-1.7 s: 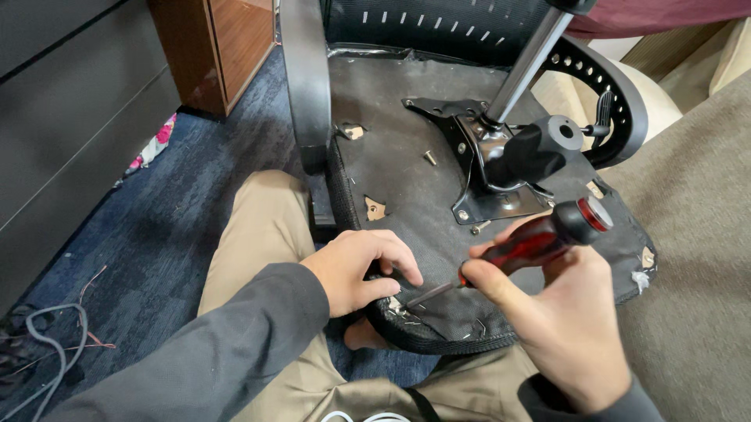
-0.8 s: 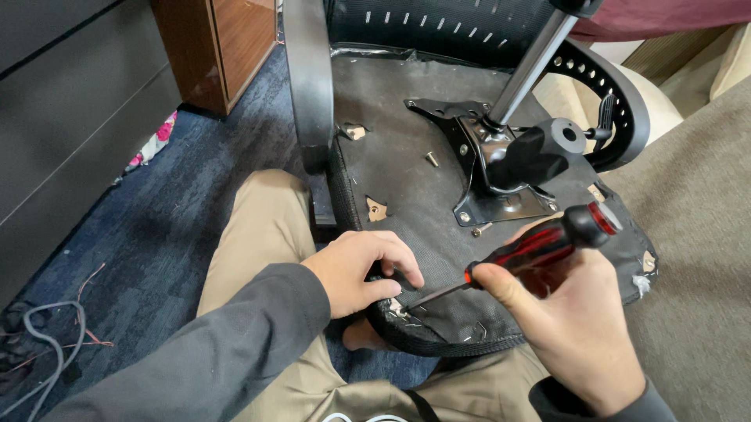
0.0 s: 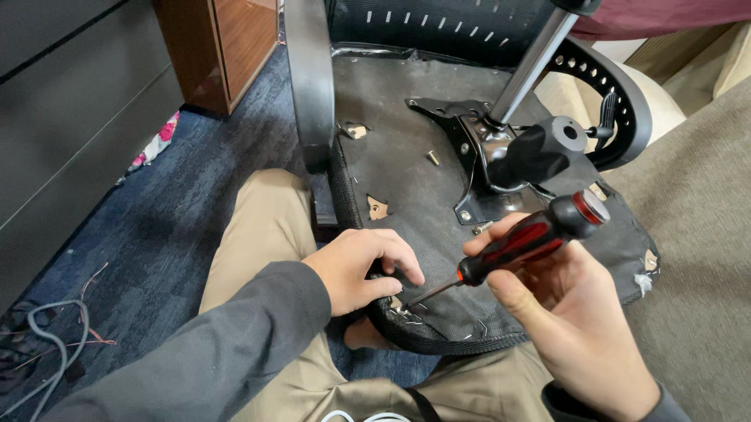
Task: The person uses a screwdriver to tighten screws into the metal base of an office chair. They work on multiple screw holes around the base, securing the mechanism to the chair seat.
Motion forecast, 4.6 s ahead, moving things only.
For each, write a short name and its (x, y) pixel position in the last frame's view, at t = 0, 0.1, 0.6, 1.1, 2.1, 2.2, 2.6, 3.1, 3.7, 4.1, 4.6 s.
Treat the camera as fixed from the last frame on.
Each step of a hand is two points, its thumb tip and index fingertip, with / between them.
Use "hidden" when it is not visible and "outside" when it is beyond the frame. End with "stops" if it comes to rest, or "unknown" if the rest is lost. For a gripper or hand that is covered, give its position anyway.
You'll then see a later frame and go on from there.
red and black screwdriver: (514, 246) (521, 247) (532, 251) (525, 253) (513, 226) (511, 224) (513, 227) (514, 227) (528, 241) (524, 235) (511, 223)
left hand: (395, 292)/(416, 280) (395, 292)/(416, 280) (396, 291)/(417, 279) (398, 290)/(418, 279) (403, 294)/(422, 290) (402, 293)/(420, 293) (407, 292)/(420, 281) (406, 287)/(419, 280) (406, 284)/(420, 278) (406, 286)/(422, 286) (421, 300)/(428, 309)
right hand: (495, 279)/(500, 231) (481, 271)/(496, 239) (491, 257)/(517, 236) (477, 273)/(503, 242) (481, 255)/(493, 225) (491, 253)/(495, 215) (489, 249)/(498, 215) (493, 252)/(494, 215) (493, 248)/(504, 235) (495, 249)/(514, 233) (510, 251)/(518, 200)

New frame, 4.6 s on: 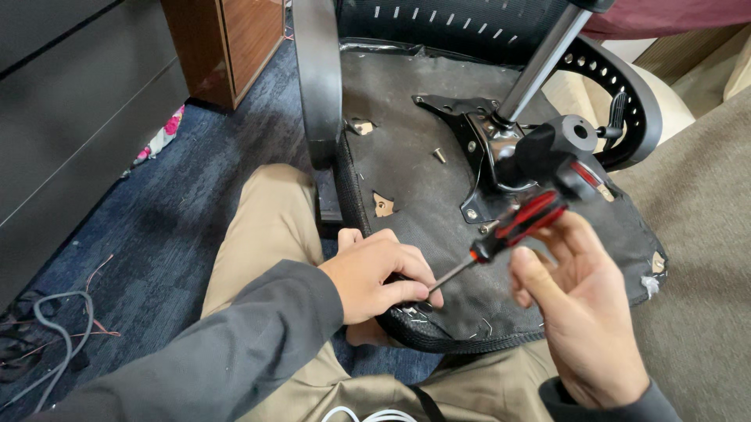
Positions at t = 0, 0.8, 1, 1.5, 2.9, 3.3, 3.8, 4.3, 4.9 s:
red and black screwdriver: (519, 225) (522, 225) (521, 223) (528, 229) (527, 223) (514, 209) (507, 213) (508, 212) (517, 214)
left hand: (425, 300)/(431, 309) (427, 301)/(431, 298) (428, 307)/(433, 302) (428, 303)/(430, 292) (492, 260)/(489, 241) (479, 237)/(495, 232) (480, 241)/(487, 245) (484, 241)/(497, 245) (482, 246)/(480, 238)
right hand: (517, 253)/(526, 201) (504, 245)/(502, 217) (505, 249)/(508, 215) (503, 241)/(507, 209) (505, 224)/(507, 214) (503, 226)/(507, 195) (514, 214)/(500, 197) (517, 211)/(512, 183) (514, 221)/(524, 190)

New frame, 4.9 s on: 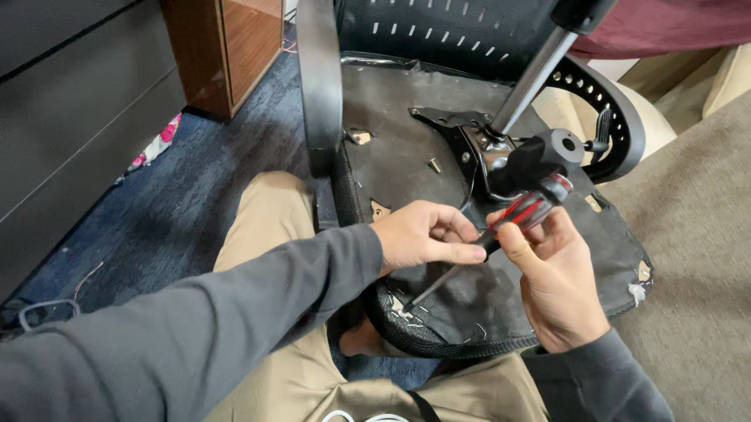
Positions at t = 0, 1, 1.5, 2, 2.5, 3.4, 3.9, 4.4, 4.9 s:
red and black screwdriver: (507, 223) (488, 221) (491, 220) (501, 231) (525, 249) (510, 241) (513, 240) (515, 245) (618, 259)
left hand: (474, 254)/(472, 246) (465, 235)/(478, 246) (466, 244)/(481, 244) (465, 249)/(480, 255) (476, 280)/(483, 261) (389, 298)/(397, 269) (392, 281)/(399, 259) (392, 283)/(397, 262) (391, 258)/(395, 247)
right hand: (504, 228)/(514, 200) (497, 236)/(500, 205) (502, 229)/(500, 206) (503, 232)/(500, 210) (479, 238)/(492, 240) (480, 263)/(506, 223) (503, 262)/(511, 224) (485, 253)/(494, 231) (622, 219)/(614, 226)

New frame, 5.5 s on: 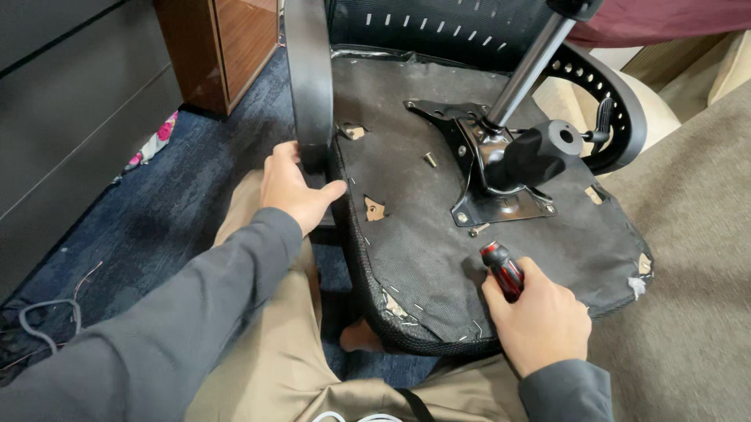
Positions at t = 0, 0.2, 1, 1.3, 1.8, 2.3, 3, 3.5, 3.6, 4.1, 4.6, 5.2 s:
red and black screwdriver: (507, 275) (512, 270) (531, 242) (518, 235) (524, 261) (550, 253) (518, 223) (467, 232) (466, 230) (462, 234) (458, 239) (469, 238)
silver screw: (479, 230) (479, 230) hidden hidden hidden hidden (464, 212) (422, 220) (422, 220) (423, 225) (422, 224) (426, 228)
left hand: (341, 184)/(297, 144) (341, 200)/(300, 153) (381, 250)/(357, 220) (393, 210)/(390, 228) (384, 185)/(391, 203) (397, 194)/(364, 211) (402, 226)/(390, 244) (414, 234)/(424, 222) (420, 244)/(423, 226) (427, 243)/(422, 236) (424, 243)/(426, 234) (433, 252)/(434, 242)
right hand: (488, 277)/(513, 285) (493, 273)/(518, 273) (507, 244)/(525, 226) (497, 234)/(515, 226) (509, 256)/(526, 247) (533, 249)/(551, 240) (490, 229)/(488, 227) (438, 237)/(435, 238) (435, 236)/(436, 239) (434, 239)/(438, 245) (429, 245)/(435, 237) (444, 238)/(444, 239)

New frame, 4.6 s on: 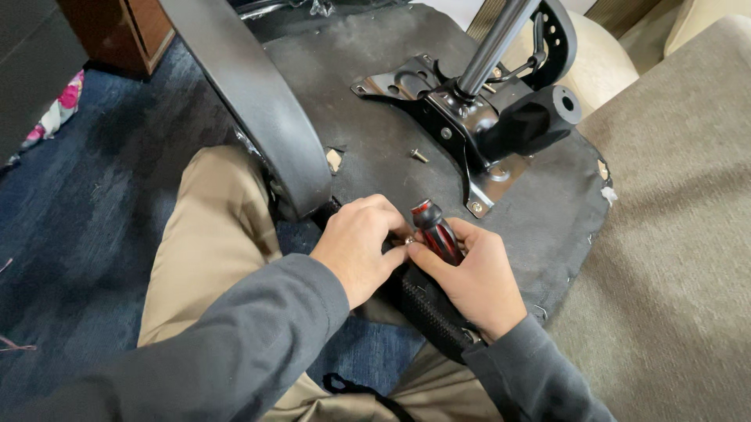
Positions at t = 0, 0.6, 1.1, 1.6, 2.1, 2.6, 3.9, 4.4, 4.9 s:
left hand: (406, 250)/(406, 239) (416, 258)/(416, 246) (401, 239)/(417, 197) (411, 250)/(410, 235) (405, 238)/(417, 233) (412, 254)/(400, 231) (411, 240)/(414, 234) (410, 251)/(416, 224) (417, 248)/(407, 233)
right hand: (412, 252)/(415, 238) (426, 241)/(425, 240) (426, 242)/(423, 230) (421, 239)/(423, 242) (427, 236)/(426, 236) (424, 237)/(424, 235) (422, 243)/(422, 239) (425, 238)/(425, 240) (427, 237)/(425, 238)

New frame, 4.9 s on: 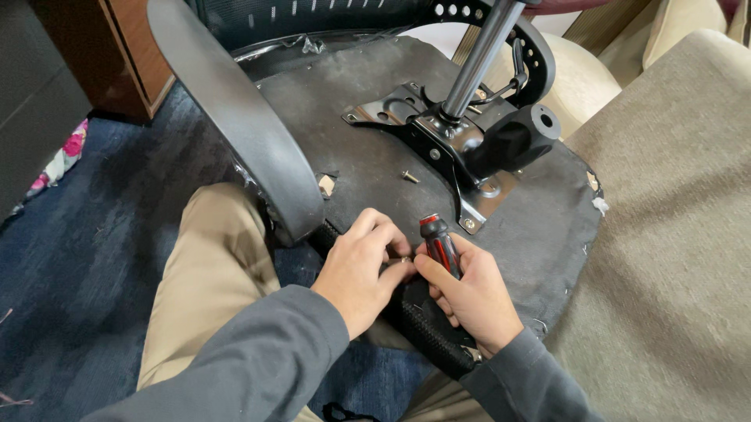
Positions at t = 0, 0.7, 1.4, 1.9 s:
left hand: (410, 269)/(401, 255) (405, 273)/(401, 258) (406, 270)/(399, 259) (404, 260)/(417, 251)

